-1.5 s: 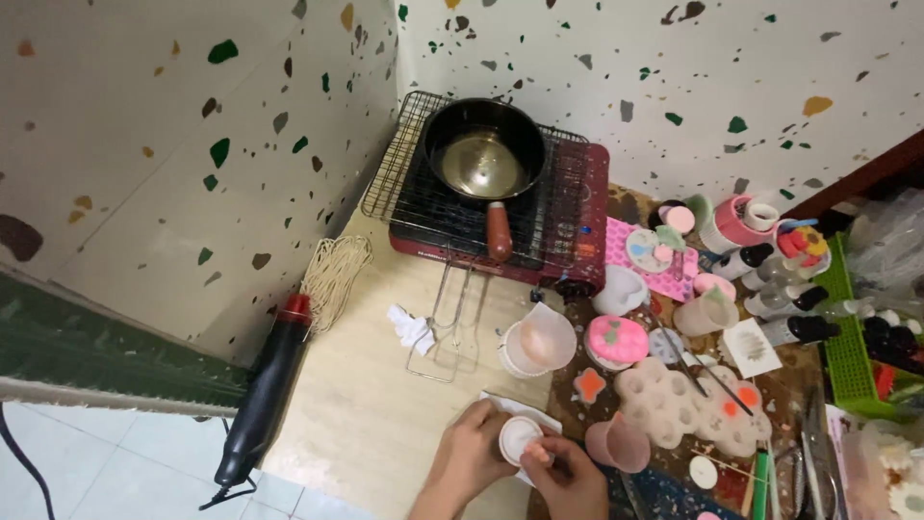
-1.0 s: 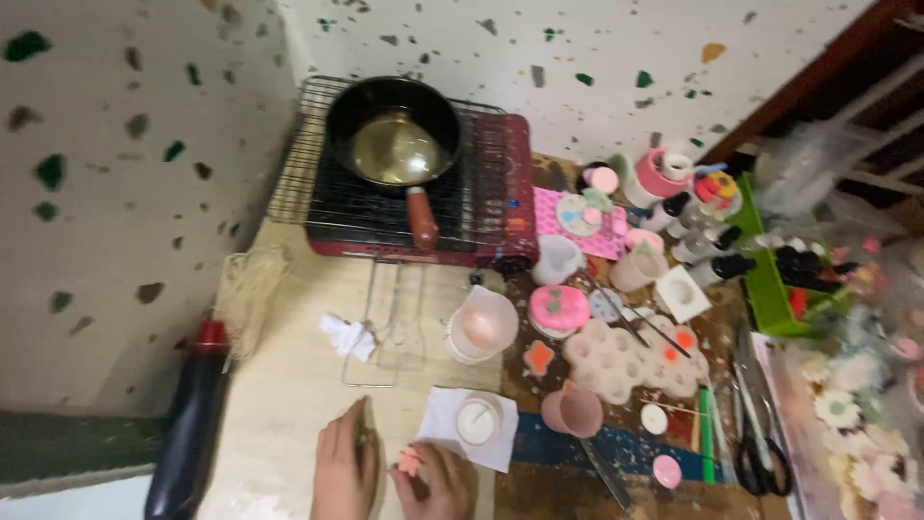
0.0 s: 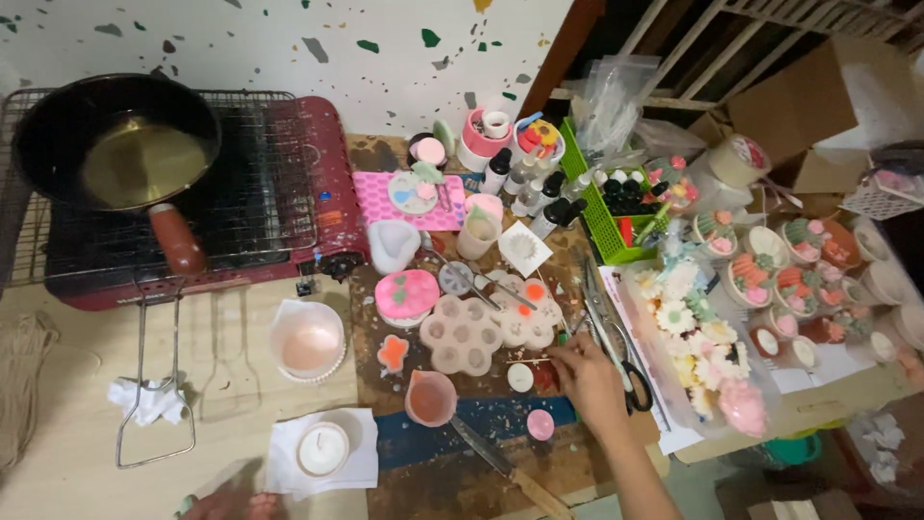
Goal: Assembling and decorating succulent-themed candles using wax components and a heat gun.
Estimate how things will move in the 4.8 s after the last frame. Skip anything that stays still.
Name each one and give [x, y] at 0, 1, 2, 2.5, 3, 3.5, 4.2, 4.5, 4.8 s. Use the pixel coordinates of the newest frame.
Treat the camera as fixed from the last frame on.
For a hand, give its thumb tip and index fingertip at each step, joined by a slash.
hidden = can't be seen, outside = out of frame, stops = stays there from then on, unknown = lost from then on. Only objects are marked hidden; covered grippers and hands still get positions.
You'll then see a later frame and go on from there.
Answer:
small white candle pot: [323, 448] [320, 450] [308, 439] [300, 443] [305, 442] stops
thin wooden skewer: [534, 360] [599, 374] [416, 387] [408, 387] [407, 392] [420, 364] [412, 387] [415, 389] [419, 397]
left hand: [284, 488]/[252, 470] [332, 466]/[318, 443] [332, 461]/[285, 464] [326, 462]/[280, 463] [327, 464]/[285, 462] [328, 461]/[281, 448] [331, 458]/[281, 448] [330, 460]/[284, 441] [332, 462]/[290, 427]
right hand: [558, 365]/[553, 353] [600, 379]/[602, 374] [367, 422]/[371, 409] [319, 419]/[314, 417] [314, 423]/[311, 422] [326, 412]/[325, 412] [331, 413]/[327, 416] stops

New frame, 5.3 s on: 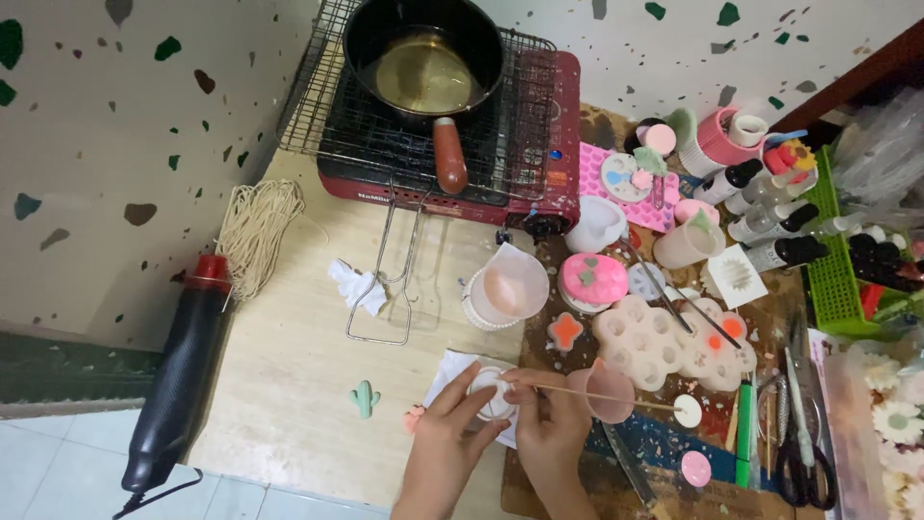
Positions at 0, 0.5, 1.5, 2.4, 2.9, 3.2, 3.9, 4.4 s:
thin wooden skewer: [595, 396] [565, 390] [552, 390] [543, 391] [554, 380] [537, 390] [577, 375] [556, 380]

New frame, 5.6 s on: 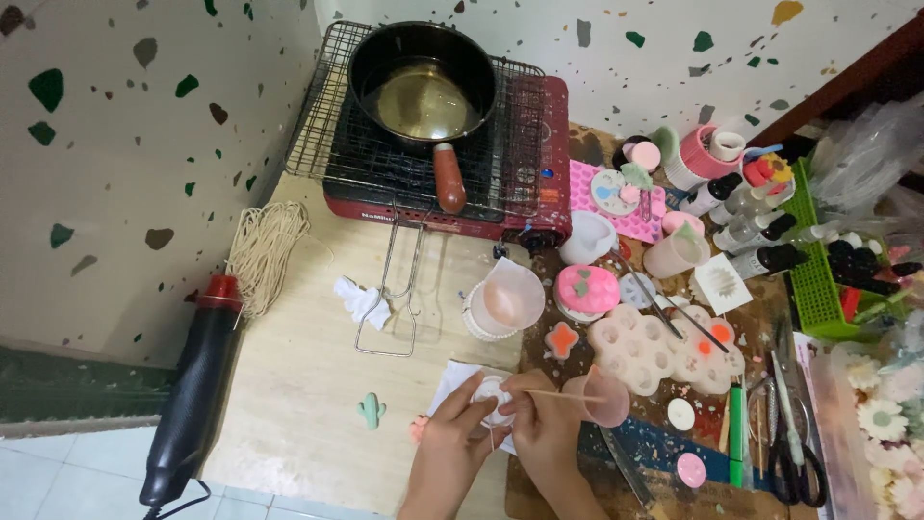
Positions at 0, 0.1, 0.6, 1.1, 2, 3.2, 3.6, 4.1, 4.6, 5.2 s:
thin wooden skewer: [556, 394] [538, 399] [562, 387] [561, 385] [552, 388] [552, 388] [554, 395] [547, 386] stops
left hand: [502, 433]/[495, 403] [501, 432]/[494, 403] [501, 433]/[494, 404] [503, 432]/[494, 403] [504, 434]/[493, 406] [505, 439]/[475, 401] [505, 439]/[476, 399] [505, 436]/[472, 405] stops

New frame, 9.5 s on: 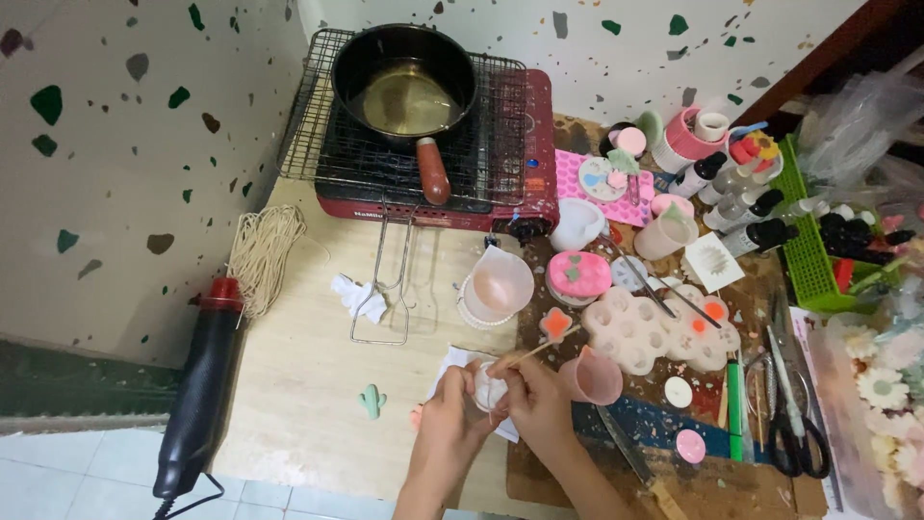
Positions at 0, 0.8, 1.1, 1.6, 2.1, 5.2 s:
thin wooden skewer: [539, 350] [527, 358] [526, 350] [573, 384] hidden hidden
left hand: [504, 409]/[466, 389] [505, 411]/[465, 391] [504, 411]/[465, 389] [505, 416]/[469, 381] [365, 449]/[352, 434] [380, 410]/[372, 390]
right hand: [507, 369]/[498, 375] [504, 372]/[499, 377] [511, 370]/[504, 370] [551, 399]/[545, 390] [787, 439]/[792, 428] [503, 459]/[509, 444]

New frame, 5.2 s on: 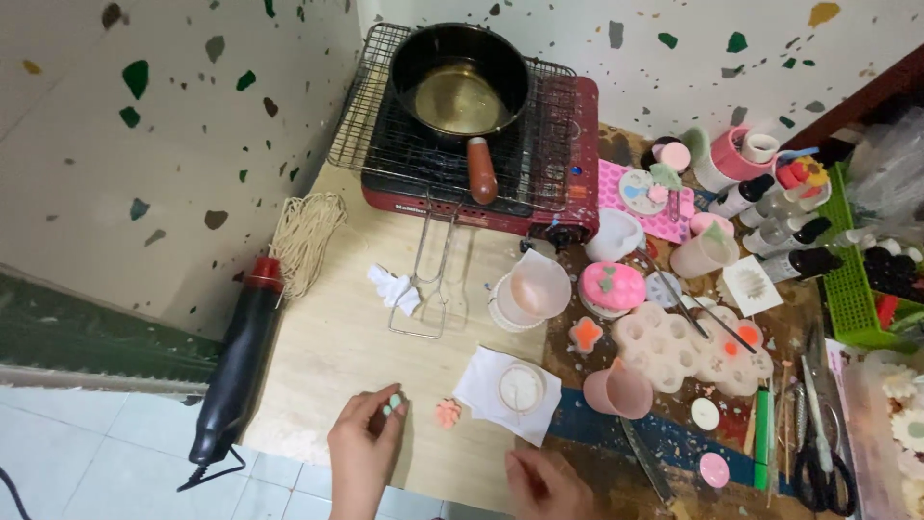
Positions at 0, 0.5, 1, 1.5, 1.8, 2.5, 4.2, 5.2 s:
green wax cactus: [391, 404] [383, 431] stops
black and red heat gun: [237, 363] [237, 363] [237, 363] [237, 363] [249, 358] [454, 515] outside outside

